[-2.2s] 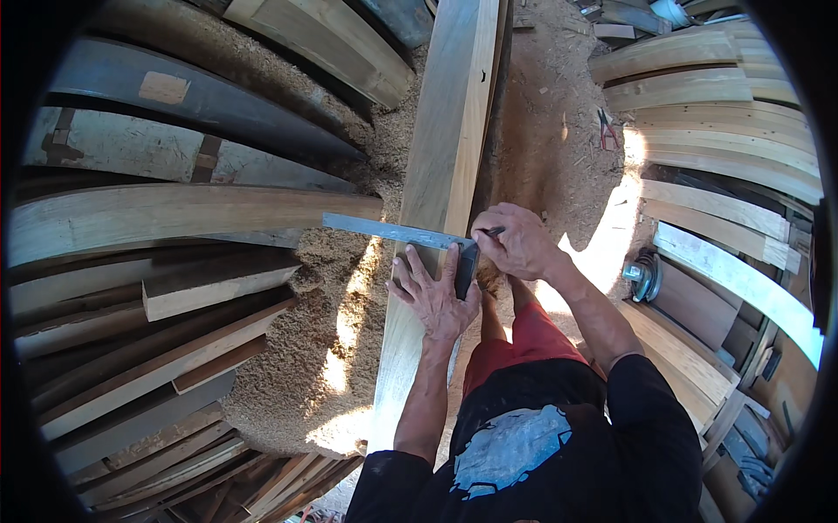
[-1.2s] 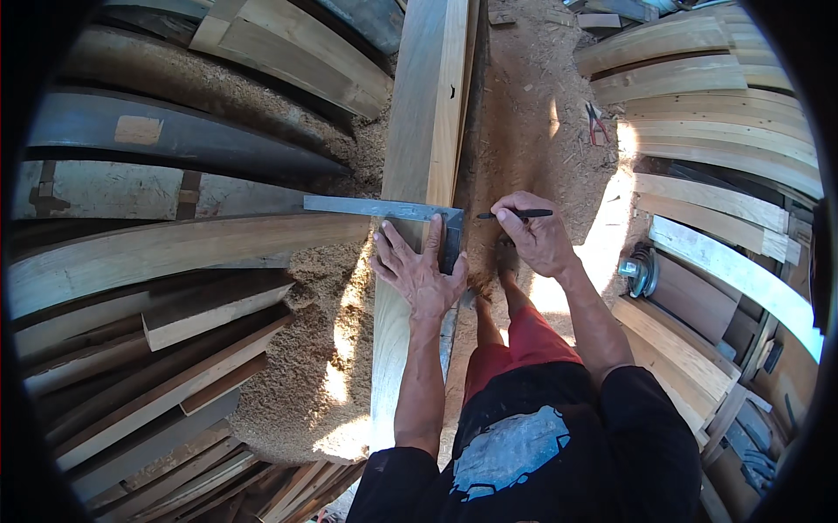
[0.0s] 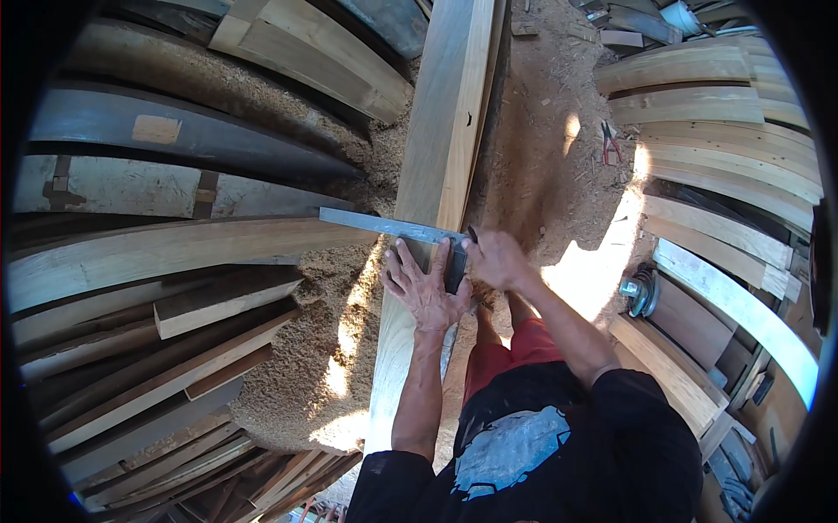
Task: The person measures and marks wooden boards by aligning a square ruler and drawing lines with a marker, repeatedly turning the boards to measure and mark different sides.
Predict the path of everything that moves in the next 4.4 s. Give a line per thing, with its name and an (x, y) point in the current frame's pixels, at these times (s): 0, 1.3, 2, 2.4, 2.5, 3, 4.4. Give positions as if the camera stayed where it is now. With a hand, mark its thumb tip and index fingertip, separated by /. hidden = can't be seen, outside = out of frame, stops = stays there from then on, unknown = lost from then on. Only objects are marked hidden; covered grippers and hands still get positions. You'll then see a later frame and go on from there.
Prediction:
metal try square with dark handle: (416, 231) (523, 35) outside outside outside outside outside
black marker pen: (473, 235) (580, 64) (546, 2) (540, 6) (541, 4) (521, 10) (515, 8)
left hand: (466, 278)/(445, 240) (484, 95)/(439, 56) (478, 94)/(436, 47) (480, 93)/(436, 50) (481, 87)/(437, 45) (484, 11)/outside (511, 30)/outside
right hand: (466, 245)/(475, 244) (565, 71)/(564, 75) (540, 3)/(543, 10) (534, 5)/(539, 15) (535, 3)/(539, 13) (516, 9)/(521, 17) (502, 8)/(503, 16)

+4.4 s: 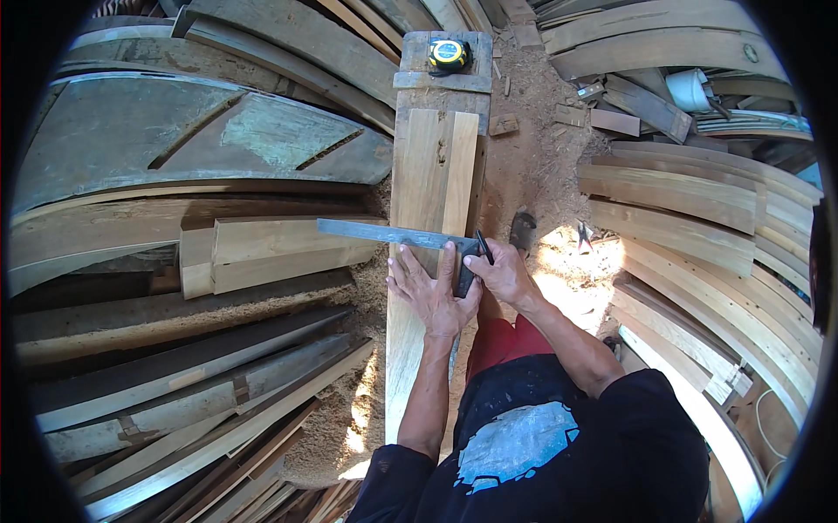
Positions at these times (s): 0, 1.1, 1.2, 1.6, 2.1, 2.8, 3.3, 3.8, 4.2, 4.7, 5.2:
metal try square with dark handle: (419, 238) (414, 236) (415, 236) (420, 250) (418, 245) (418, 244) (418, 243) (417, 243) (438, 205) (586, 131) (528, 217)
black marker pen: (484, 247) (492, 239) (496, 233) (486, 251) (487, 245) (488, 244) (491, 235) (483, 245) (510, 218) (521, 189) (531, 160)
long wooden board with pale edge: (422, 261) (422, 261) (422, 261) (422, 261) (422, 261) (422, 261) (422, 261) (422, 261) (422, 261) (422, 261) (446, 303)
left hand: (475, 279)/(453, 241) (478, 278)/(453, 240) (477, 277)/(454, 240) (472, 289)/(450, 251) (473, 284)/(450, 248) (475, 283)/(452, 248) (475, 283)/(452, 248) (475, 284)/(452, 247) (480, 279)/(434, 245) (452, 345)/(400, 327) (462, 362)/(416, 332)
right hand: (468, 258)/(469, 260) (478, 242)/(479, 237) (485, 237)/(487, 234) (475, 255)/(474, 259) (475, 252)/(472, 258) (475, 251)/(471, 258) (478, 237)/(474, 233) (480, 251)/(485, 244) (496, 222)/(488, 231) (588, 145)/(585, 160) (504, 162)/(507, 174)

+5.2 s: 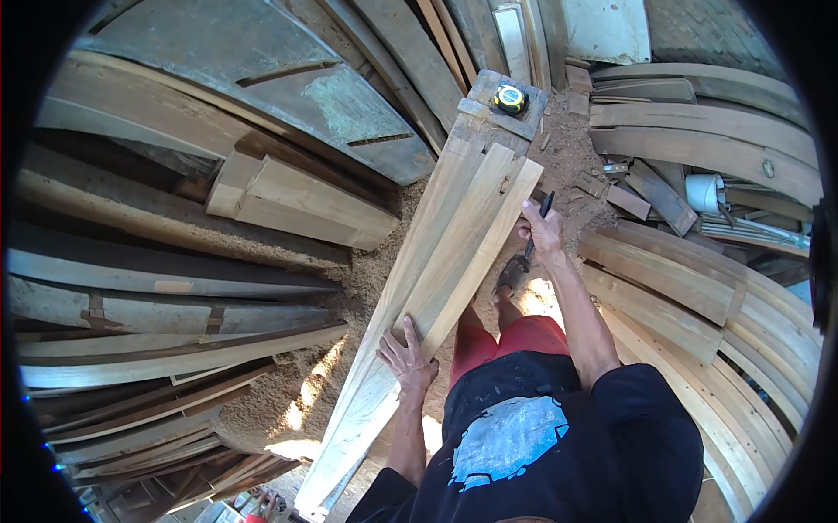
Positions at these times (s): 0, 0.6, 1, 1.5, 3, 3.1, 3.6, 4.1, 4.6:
metal try square with dark handle: (529, 248) (549, 151) (523, 166) (536, 181) (557, 195) (559, 195) (555, 195) (521, 164) (488, 168)
black marker pen: (546, 204) (521, 167) (520, 164) (541, 176) (561, 190) (563, 191) (560, 192) (524, 161) (488, 164)
long wooden board with pale edge: (435, 303) (407, 324) (399, 324) (401, 327) (423, 317) (425, 316) (429, 309) (412, 311) (393, 309)
left hand: (431, 360)/(403, 317) (410, 372)/(390, 331) (390, 406)/(364, 379) (386, 413)/(368, 383) (398, 418)/(379, 394) (398, 417)/(378, 394) (394, 418)/(375, 393) (372, 410)/(363, 382) (369, 376)/(346, 364)
right hand: (524, 198)/(523, 209) (495, 172)/(522, 169) (498, 171)/(512, 171) (506, 176)/(526, 180) (535, 188)/(546, 203) (535, 188)/(547, 203) (531, 188)/(544, 199) (496, 155)/(506, 160) (472, 172)/(499, 169)

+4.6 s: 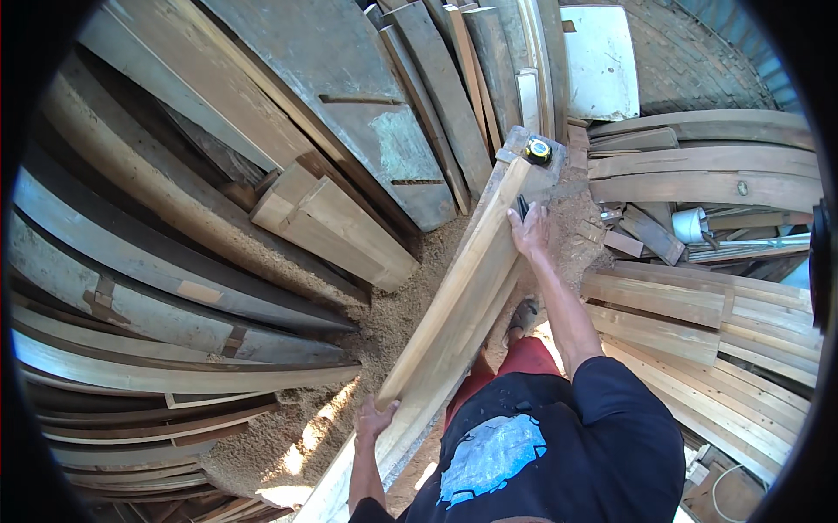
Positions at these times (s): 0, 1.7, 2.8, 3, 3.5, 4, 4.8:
metal try square with dark handle: (522, 208) (558, 191) (569, 190) (563, 199) (549, 219) (553, 226) (561, 213)
black marker pen: (522, 204) (555, 186) (568, 186) (563, 195) (550, 215) (553, 222) (539, 245)
long wooden board with pale edge: (445, 327) (410, 415) (417, 405) (421, 397) (433, 368) (442, 356) (448, 340)
left hand: (400, 405)/(372, 396) (439, 410)/(398, 380) (410, 420)/(391, 404) (408, 421)/(389, 407) (413, 416)/(392, 399) (418, 405)/(398, 386) (435, 370)/(413, 351)
right hand: (510, 210)/(530, 209) (541, 196)/(564, 195) (553, 195)/(576, 196) (546, 206)/(566, 206) (535, 222)/(555, 221) (535, 229)/(552, 232) (530, 247)/(528, 262)

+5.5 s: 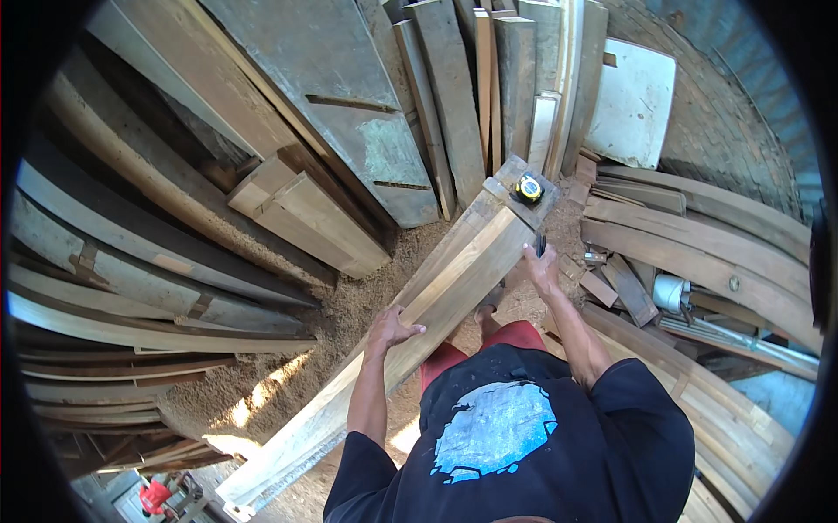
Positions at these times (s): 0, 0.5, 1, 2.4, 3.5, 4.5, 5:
metal try square with dark handle: (540, 246) (571, 222) (472, 225) (451, 271) (503, 236) (502, 235) (510, 244)
black marker pen: (542, 243) (572, 219) (478, 266) (557, 238) (515, 247) (513, 243) (540, 229)
left hand: (423, 332)/(401, 309) (419, 348)/(393, 324) (438, 343)/(402, 321) (420, 276)/(422, 270) (502, 271)/(506, 247) (502, 272)/(506, 244) (501, 272)/(507, 240)
right hand: (521, 245)/(529, 253) (557, 215)/(564, 223) (474, 265)/(476, 262) (559, 241)/(556, 227) (514, 254)/(516, 236) (516, 248)/(516, 236) (532, 227)/(529, 223)

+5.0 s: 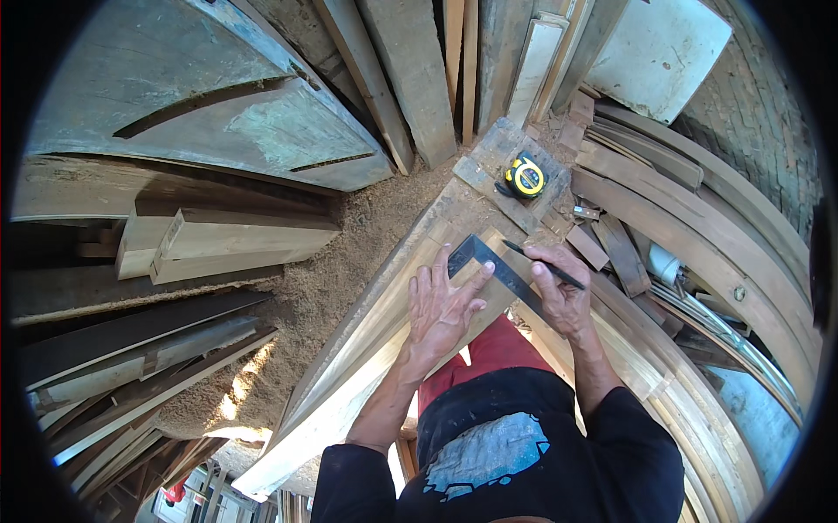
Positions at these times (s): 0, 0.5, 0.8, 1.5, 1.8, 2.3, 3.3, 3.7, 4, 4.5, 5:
metal try square with dark handle: (498, 267) (501, 271) (505, 273) (501, 271) (493, 278) (466, 266) (476, 269) (485, 276) (490, 288) (455, 320) (431, 339)
black marker pen: (547, 267) (562, 295) (569, 292) (570, 300) (545, 286) (484, 287) (504, 279) (520, 287) (554, 315) (517, 297) (444, 334)
left hand: (482, 305)/(493, 266) (481, 305)/(490, 265) (482, 304)/(491, 266) (480, 303)/(487, 265) (470, 317)/(480, 276) (469, 324)/(474, 285) (469, 324)/(479, 281) (471, 324)/(479, 280) (468, 323)/(475, 280) (439, 352)/(440, 314) (419, 368)/(419, 336)
right hand: (534, 264)/(531, 251) (553, 295)/(550, 287) (555, 291)/(554, 286) (554, 294)/(550, 289) (541, 288)/(540, 285) (488, 297)/(487, 276) (501, 288)/(501, 274) (506, 284)/(502, 272) (540, 313)/(538, 307) (505, 307)/(511, 306) (448, 344)/(448, 328)

